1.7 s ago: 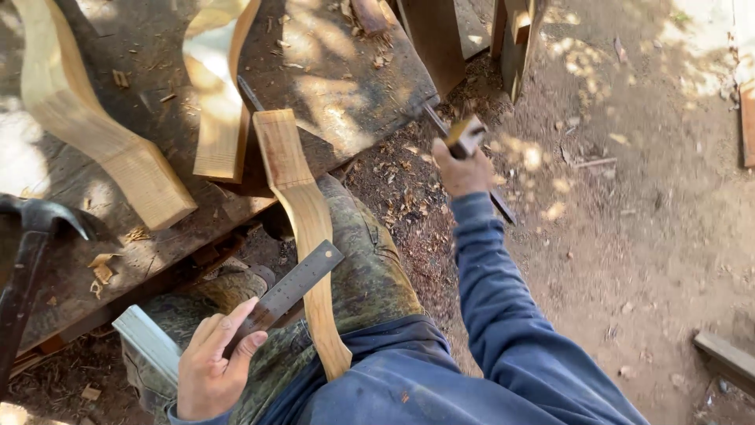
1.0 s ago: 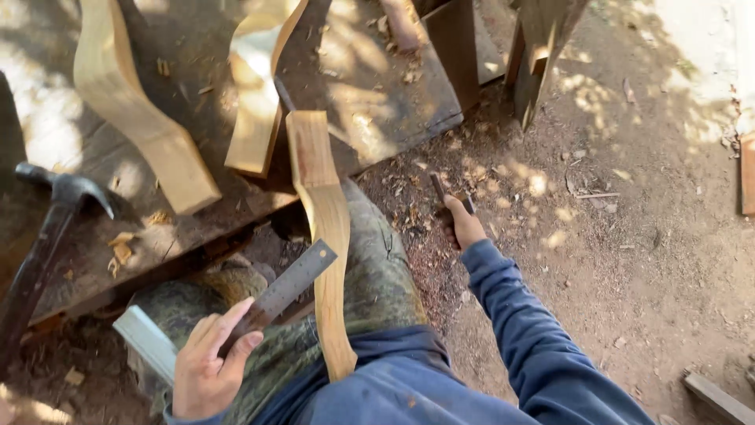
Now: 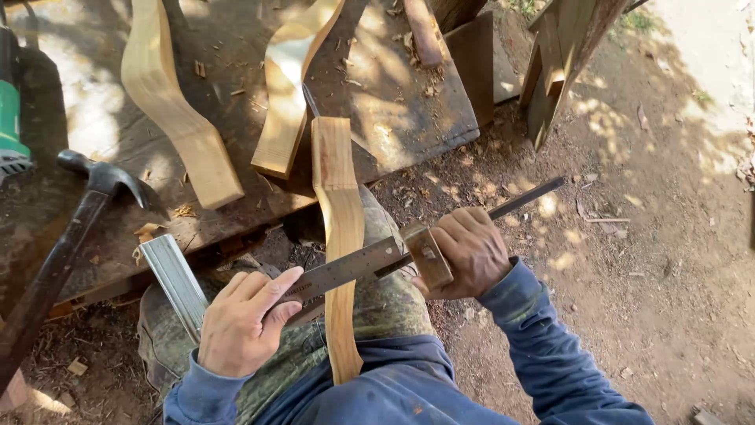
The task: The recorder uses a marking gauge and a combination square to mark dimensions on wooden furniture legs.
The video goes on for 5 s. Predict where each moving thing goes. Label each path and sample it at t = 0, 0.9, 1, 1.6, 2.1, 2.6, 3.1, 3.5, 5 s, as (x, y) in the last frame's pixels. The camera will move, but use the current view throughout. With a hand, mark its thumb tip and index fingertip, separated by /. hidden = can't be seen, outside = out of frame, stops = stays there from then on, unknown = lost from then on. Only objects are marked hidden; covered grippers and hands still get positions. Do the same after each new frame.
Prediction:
wooden marking gauge: (427, 257) (417, 259) (416, 258) (414, 258) (448, 217) (524, 116) (508, 120) (421, 218) (477, 138)
metal try square: (301, 287) (302, 286) (303, 286) (302, 285) (291, 261) (267, 267) (269, 260) (276, 263) (247, 259)
left hand: (296, 307)/(294, 267) (300, 306)/(298, 264) (299, 306)/(298, 264) (298, 305)/(299, 264) (281, 293)/(275, 253) (274, 285)/(256, 247) (273, 287)/(256, 249) (275, 288)/(259, 245) (254, 276)/(230, 243)
right hand: (410, 279)/(433, 239) (401, 283)/(424, 243) (400, 285)/(423, 242) (399, 282)/(421, 242) (438, 241)/(455, 199) (541, 145)/(495, 120) (518, 146)/(481, 125) (406, 244)/(424, 203) (458, 141)/(461, 135)

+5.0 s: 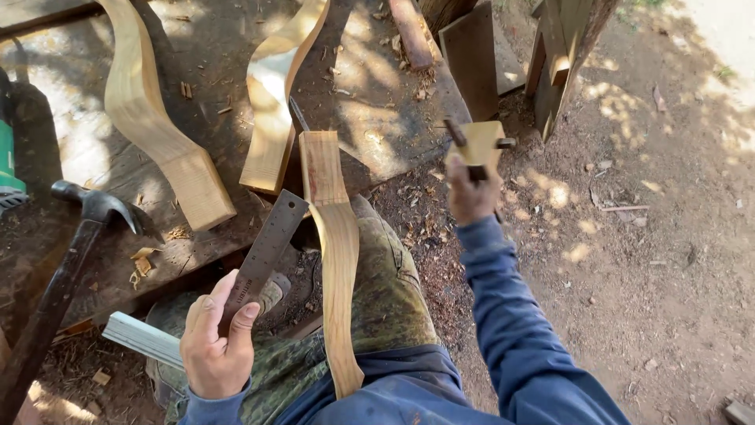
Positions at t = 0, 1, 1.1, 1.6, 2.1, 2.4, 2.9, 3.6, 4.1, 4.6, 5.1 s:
wooden marking gauge: (478, 149) (417, 207) (412, 225) (406, 254) (405, 257) (405, 258) (405, 259) (427, 234) (422, 228) (445, 211) (441, 205)
metal try square: (248, 287) (266, 282) (277, 284) (289, 295) (289, 296) (289, 296) (290, 297) (243, 287) (241, 293) (225, 283) (206, 312)
left hand: (256, 303)/(231, 272) (269, 303)/(249, 268) (278, 306)/(262, 269) (291, 317)/(284, 278) (289, 318)/(287, 279) (290, 319)/(286, 279) (289, 318)/(288, 277) (250, 304)/(225, 271) (251, 309)/(228, 277) (234, 308)/(208, 277) (220, 328)/(194, 302)
right hand: (457, 154)/(461, 146) (404, 219)/(426, 181) (400, 241)/(419, 208) (397, 288)/(420, 245) (399, 290)/(421, 251) (397, 292)/(422, 253) (396, 293)/(414, 251) (419, 263)/(421, 261) (415, 258)/(415, 261) (431, 238)/(426, 230) (438, 219)/(442, 213)

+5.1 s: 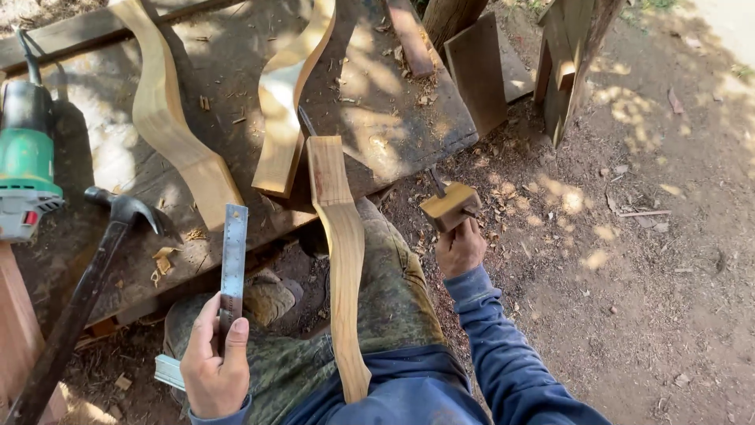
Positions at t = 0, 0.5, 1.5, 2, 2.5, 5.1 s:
wooden marking gauge: (451, 207) (452, 190) (441, 228) (434, 220) stops
metal try square: (230, 307) (237, 289) (87, 156) (73, 173) stops
claw hammer with dark handle: (87, 283) (87, 283) (87, 283) (92, 272) (233, 296) hidden
left hand: (242, 320)/(219, 297) (249, 305)/(226, 279) (84, 190)/(63, 168) (102, 306)/(76, 302) (254, 330)/(237, 303) unknown
right hand: (448, 221)/(452, 215) (451, 211)/(453, 201) (444, 254)/(436, 247) (438, 243)/(438, 233) (433, 235)/(431, 229) (433, 235)/(423, 238)

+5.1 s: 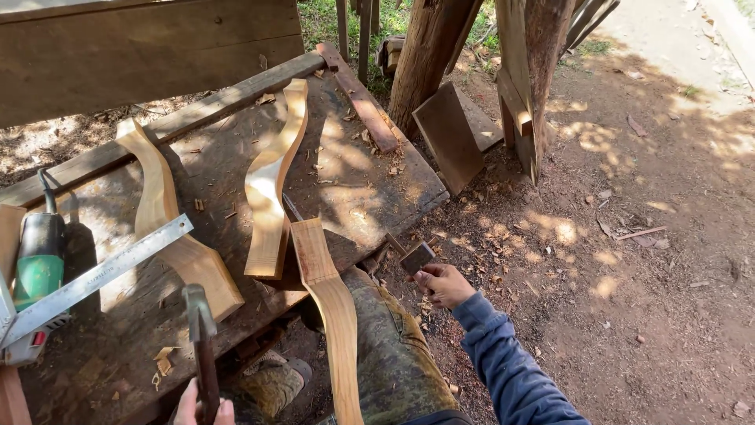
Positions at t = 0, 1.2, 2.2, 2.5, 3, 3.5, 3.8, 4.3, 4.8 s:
wooden marking gauge: (416, 259) (415, 260) (395, 302) (335, 416) (338, 424) outside (273, 371) (270, 350) (273, 291)
right hand: (417, 274)/(409, 278) (429, 271)/(412, 289) (398, 336)/(385, 318) (338, 420)/(323, 399) outside/(316, 419) (346, 297)/(358, 266) (323, 291)/(345, 255) (321, 304)/(314, 274) (308, 310)/(301, 281)

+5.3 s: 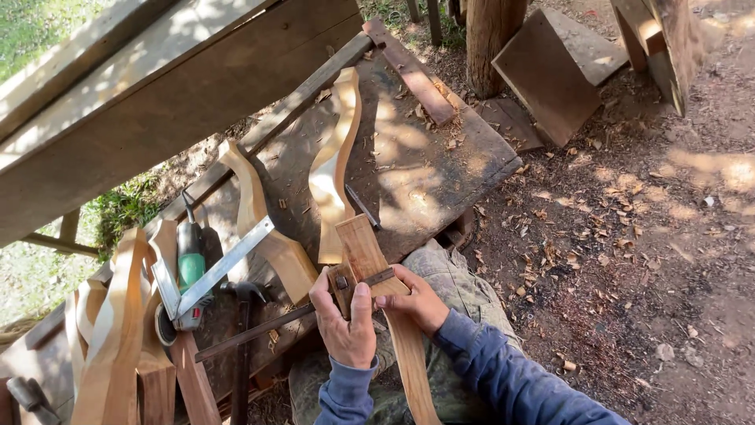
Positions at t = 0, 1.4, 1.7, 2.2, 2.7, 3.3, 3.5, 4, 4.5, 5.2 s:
wooden marking gauge: (343, 289) (344, 236) (345, 268) (339, 233) (344, 239) (342, 235) (350, 252) (356, 291) (354, 264) (346, 250)
curved wooden furniture leg: (399, 316) (402, 317) (401, 319) (406, 322) (409, 323) stops
left hand: (360, 287)/(329, 269) (359, 237)/(332, 223) (362, 262)/(335, 247) (353, 228)/(332, 219) (357, 234)/(335, 225) (357, 230)/(335, 220) (367, 244)/(343, 231) (374, 284)/(344, 266) (369, 259)/(344, 246) (362, 244)/(338, 233)

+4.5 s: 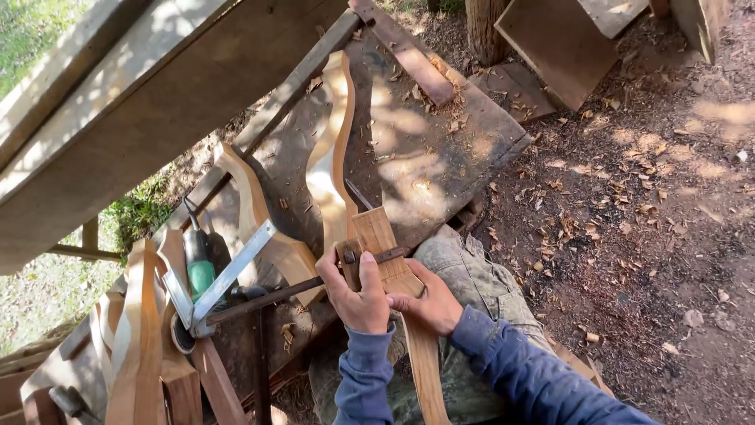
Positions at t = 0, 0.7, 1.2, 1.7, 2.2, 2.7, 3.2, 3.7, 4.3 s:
wooden marking gauge: (350, 263) (341, 250) (340, 238) (352, 255) (359, 269) (354, 277) (327, 297) (321, 309) (332, 328)
curved wooden furniture leg: (414, 315) (417, 319) (417, 312) (421, 313) (420, 310) (419, 309) (412, 296) (412, 289) (416, 295)
left hand: (364, 257)/(338, 246) (356, 242)/(332, 233) (358, 236)/(328, 227) (365, 245)/(339, 235) (374, 261)/(344, 249) (369, 273)/(341, 261) (289, 299)/(325, 284) (282, 312)/(322, 295) (302, 327)/(321, 314)
right hand: (388, 302)/(391, 268) (388, 307)/(393, 269) (390, 304)/(396, 264) (392, 300)/(395, 265) (394, 295)/(396, 263) (389, 294)/(391, 263) (389, 285)/(395, 259) (388, 278)/(401, 250) (389, 295)/(404, 255)

